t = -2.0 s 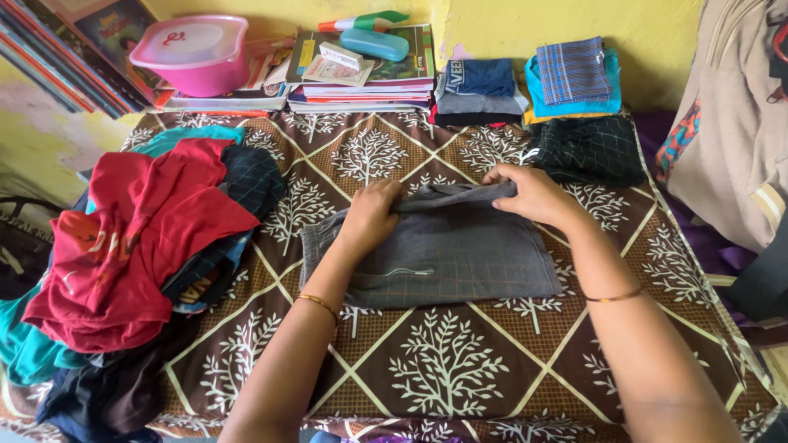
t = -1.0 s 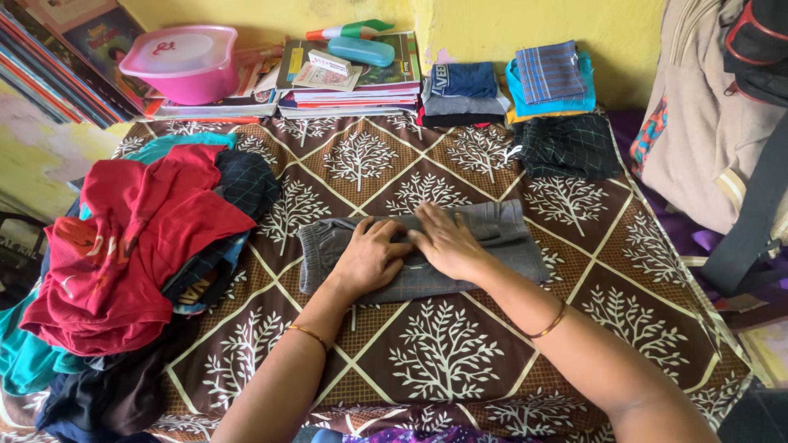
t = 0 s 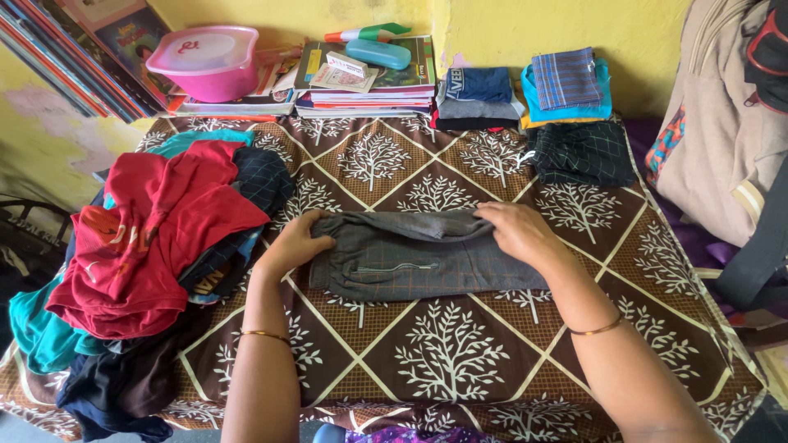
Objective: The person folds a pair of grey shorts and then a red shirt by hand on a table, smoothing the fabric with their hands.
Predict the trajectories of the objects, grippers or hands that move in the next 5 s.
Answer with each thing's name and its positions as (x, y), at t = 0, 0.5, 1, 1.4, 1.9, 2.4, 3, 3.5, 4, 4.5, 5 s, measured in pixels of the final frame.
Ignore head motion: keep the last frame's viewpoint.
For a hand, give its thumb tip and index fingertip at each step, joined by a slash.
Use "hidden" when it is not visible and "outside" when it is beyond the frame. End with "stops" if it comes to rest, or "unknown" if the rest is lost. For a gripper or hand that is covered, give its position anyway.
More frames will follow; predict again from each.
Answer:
grey checked shorts: (425, 256) (430, 131) (429, 232) (433, 236) (429, 235) (432, 237) (432, 237) (431, 235) (434, 234) stops
left hand: (330, 241)/(331, 220) (309, 154)/(316, 138) (312, 278)/(343, 267) (335, 205)/(317, 200) (327, 199)/(320, 216) (312, 194)/(316, 214) (334, 214)/(321, 210) (340, 216)/(323, 203) (343, 217)/(325, 207) (339, 208)/(326, 207) (340, 210)/(327, 208)
right hand: (499, 227)/(475, 213) (573, 131)/(547, 100) (544, 272)/(514, 251) (499, 206)/(513, 208) (497, 216)/(515, 208) (506, 207)/(509, 200) (508, 210)/(508, 198) (503, 229)/(508, 182) (509, 218)/(521, 187) (496, 172)/(506, 154) (498, 189)/(501, 166)

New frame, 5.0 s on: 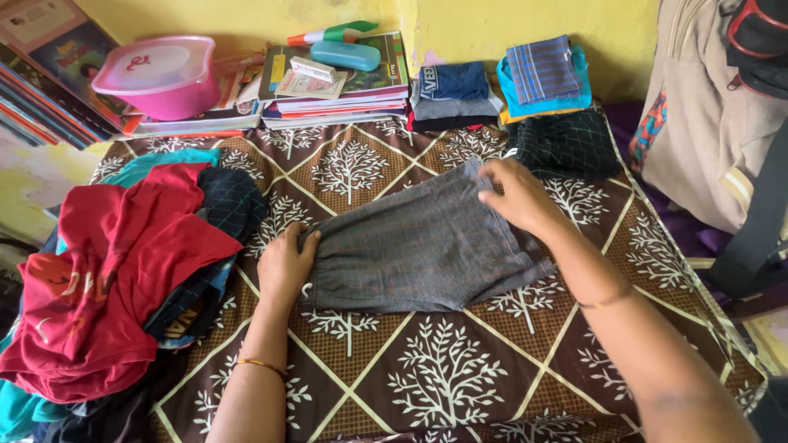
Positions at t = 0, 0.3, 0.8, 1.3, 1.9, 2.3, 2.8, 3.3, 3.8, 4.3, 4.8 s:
left hand: (317, 234)/(303, 231) (319, 232)/(305, 230) (319, 232)/(305, 220) (417, 295)/(413, 281) (448, 321)/(448, 305) (451, 335)/(460, 305) (347, 244)/(346, 235) (303, 233)/(299, 235) (320, 244)/(312, 231) (295, 230)/(317, 236) (322, 269)/(303, 289)
right hand: (483, 199)/(484, 174) (517, 280)/(502, 260) (531, 261)/(513, 252) (476, 305)/(469, 292) (472, 274)/(466, 276) (414, 227)/(410, 196) (412, 230)/(412, 195) (411, 230)/(411, 195) (365, 264)/(357, 229) (323, 250)/(311, 226) (321, 235)/(319, 225)

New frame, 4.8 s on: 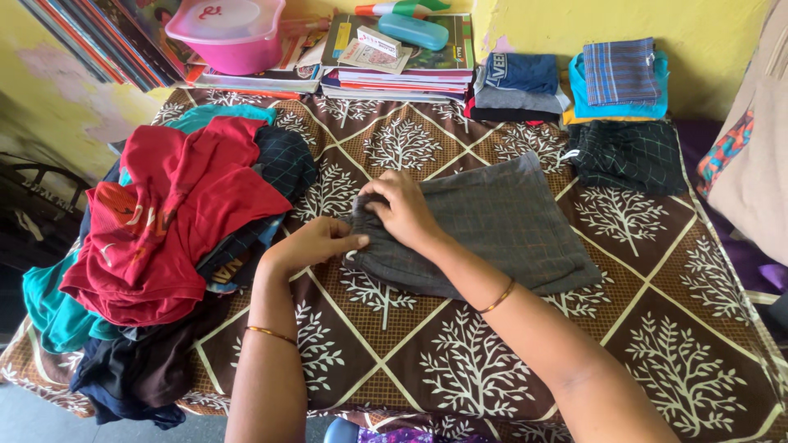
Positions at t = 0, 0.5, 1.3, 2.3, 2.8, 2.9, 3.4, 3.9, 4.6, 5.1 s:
grey checked shorts: (473, 230) (471, 233) (463, 225) (461, 227) (462, 228) (464, 226) (462, 224) (451, 214) (442, 213) (450, 215)
left hand: (365, 239)/(342, 256) (376, 209)/(362, 205) (440, 248)/(411, 201) (446, 255)/(411, 203) (453, 260)/(447, 213) (472, 279)/(477, 242) (502, 289)/(522, 268) (476, 205)/(470, 191) (461, 212)/(451, 202) (466, 230)/(467, 221)
right hand: (366, 206)/(366, 196) (380, 222)/(384, 202) (530, 202)/(532, 182) (468, 223)/(469, 191) (526, 204)/(536, 180) (539, 218)/(537, 202) (578, 279)/(562, 253) (545, 193)/(541, 191) (535, 194)/(546, 188) (466, 200)/(465, 173)

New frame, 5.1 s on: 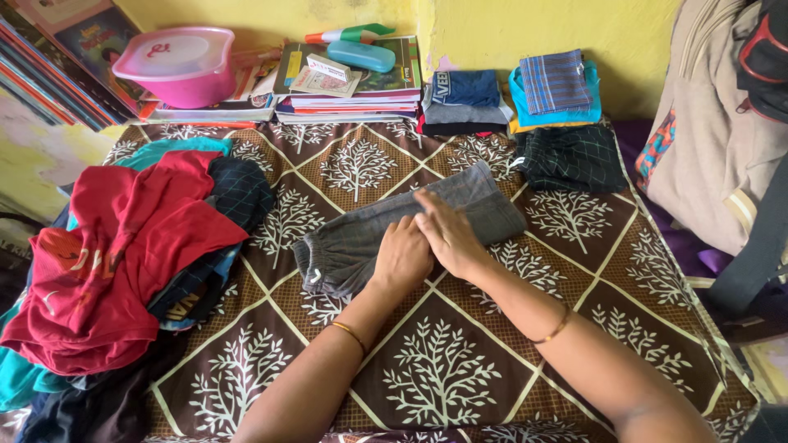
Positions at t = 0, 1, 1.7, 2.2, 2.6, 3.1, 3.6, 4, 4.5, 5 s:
grey checked shorts: (409, 230) (407, 231) (407, 232) (406, 235) (407, 233) (410, 233) (405, 231) (408, 226) (433, 221) (432, 213)
left hand: (425, 244)/(426, 235) (388, 243)/(363, 211) (385, 246)/(361, 210) (443, 226)/(431, 196) (430, 222)/(410, 192) (432, 225)/(408, 196) (430, 226)/(406, 197) (432, 221)/(408, 191) (458, 241)/(448, 210) (445, 240)/(436, 206)
right hand: (421, 215)/(420, 189) (461, 200)/(468, 178) (457, 189)/(469, 164) (460, 192)/(469, 169) (424, 197)/(432, 175) (476, 184)/(490, 162) (484, 211)/(505, 200) (481, 188)/(487, 183) (505, 192)/(504, 187) (491, 179)/(474, 164)

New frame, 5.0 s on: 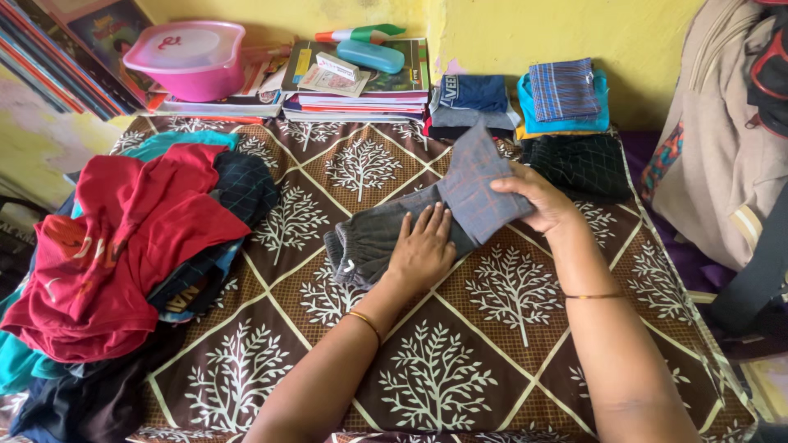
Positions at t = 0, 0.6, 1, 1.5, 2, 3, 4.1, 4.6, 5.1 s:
grey checked shorts: (437, 215) (427, 215) (409, 230) (393, 232) (378, 244) (381, 243) (416, 204) (430, 231) (421, 234)
left hand: (450, 243)/(442, 209) (441, 234)/(428, 201) (369, 175)/(384, 190) (367, 231)/(358, 221) (338, 257)/(330, 223) (355, 240)/(325, 212) (368, 226)/(378, 213) (384, 220)/(392, 209) (414, 230)/(399, 189)
right hand: (498, 184)/(482, 168) (461, 194)/(444, 172) (422, 208)/(409, 185) (418, 208)/(408, 196) (386, 257)/(391, 215) (411, 229)/(420, 200) (465, 201)/(456, 199) (447, 193)/(436, 184) (424, 210)/(429, 178)

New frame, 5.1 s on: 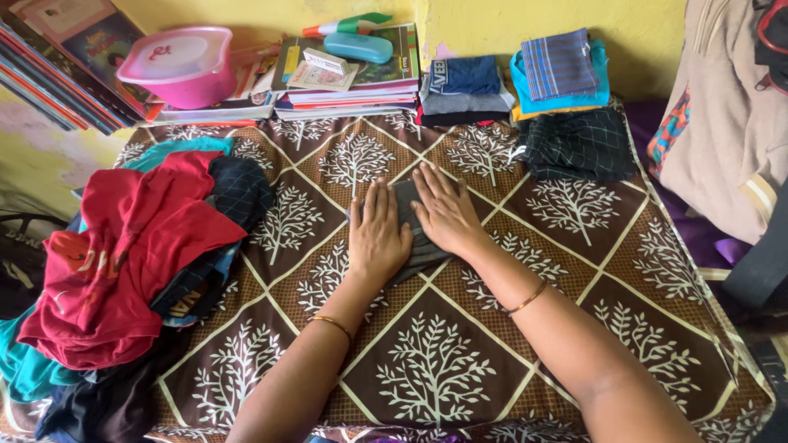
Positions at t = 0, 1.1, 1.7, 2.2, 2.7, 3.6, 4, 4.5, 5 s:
grey checked shorts: (412, 226) (408, 226) (416, 225) (417, 229) (422, 219) (568, 103) (572, 116) (568, 115) (555, 118)
left hand: (404, 223)/(386, 183) (390, 210)/(372, 167) (394, 226)/(385, 187) (377, 208)/(341, 225) (390, 210)/(357, 200) (523, 103)/(506, 82) (532, 120)/(516, 93) (536, 119)/(540, 79) (541, 132)/(541, 107)
right hand: (415, 201)/(418, 169) (408, 205)/(411, 172) (438, 180)/(438, 163) (439, 200)/(450, 199) (444, 191)/(452, 181) (612, 92)/(617, 78) (612, 108)/(616, 95) (593, 96)/(596, 75) (572, 93)/(567, 80)

